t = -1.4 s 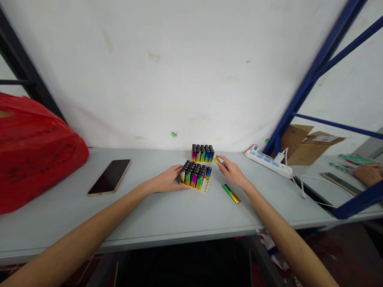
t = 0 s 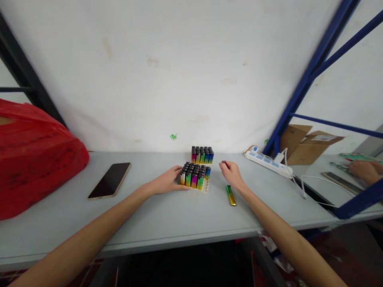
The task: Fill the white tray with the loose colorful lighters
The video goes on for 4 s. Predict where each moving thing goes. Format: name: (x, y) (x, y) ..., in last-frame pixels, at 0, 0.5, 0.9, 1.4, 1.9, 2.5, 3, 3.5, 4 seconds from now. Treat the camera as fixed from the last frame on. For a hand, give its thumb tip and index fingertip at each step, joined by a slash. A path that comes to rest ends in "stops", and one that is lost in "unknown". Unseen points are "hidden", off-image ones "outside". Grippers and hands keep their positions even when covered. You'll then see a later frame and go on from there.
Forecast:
red and gold lighter: (224, 163) (213, 174) (208, 174) (207, 174) (208, 175) (208, 175) (208, 175) (208, 175) hidden
green and gold lighter: (231, 195) (231, 195) (231, 195) (231, 195) (231, 195) (221, 171) (221, 169) (219, 168) (208, 179)
right hand: (217, 160)/(225, 171) (210, 168)/(217, 176) (206, 171)/(215, 179) (204, 177)/(213, 182) (222, 189)/(225, 181) (217, 162)/(217, 166) (217, 160)/(222, 173) (218, 159)/(213, 169) (205, 173)/(213, 177)

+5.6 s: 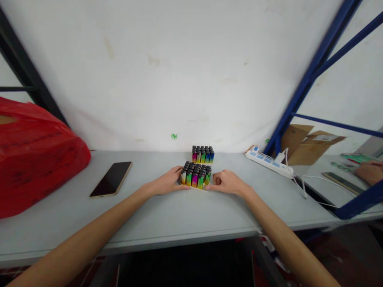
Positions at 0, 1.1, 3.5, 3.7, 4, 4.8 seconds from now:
white tray of colorful lighters: (196, 177) (203, 164) (196, 172) stops
full tray of colorful lighters: (203, 155) (203, 155) (194, 155) stops
left hand: (190, 189)/(191, 173) (199, 171)/(195, 164) unknown
right hand: (203, 188)/(217, 188) (212, 167)/(215, 168) (203, 148)/(199, 151) (203, 149)/(200, 151) (203, 148)/(198, 150) (198, 150)/(198, 151)

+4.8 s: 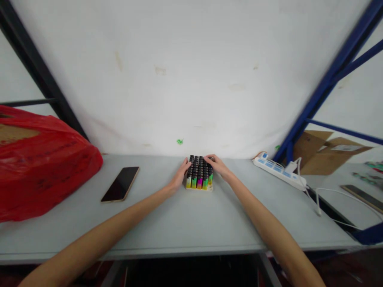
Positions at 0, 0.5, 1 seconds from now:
full tray of colorful lighters: (200, 161) (202, 162) (223, 170)
left hand: (190, 161)/(188, 156) (198, 190)/(192, 162) (190, 188)/(188, 161)
right hand: (203, 156)/(204, 157) (190, 158)/(193, 157) (212, 158)/(212, 157)

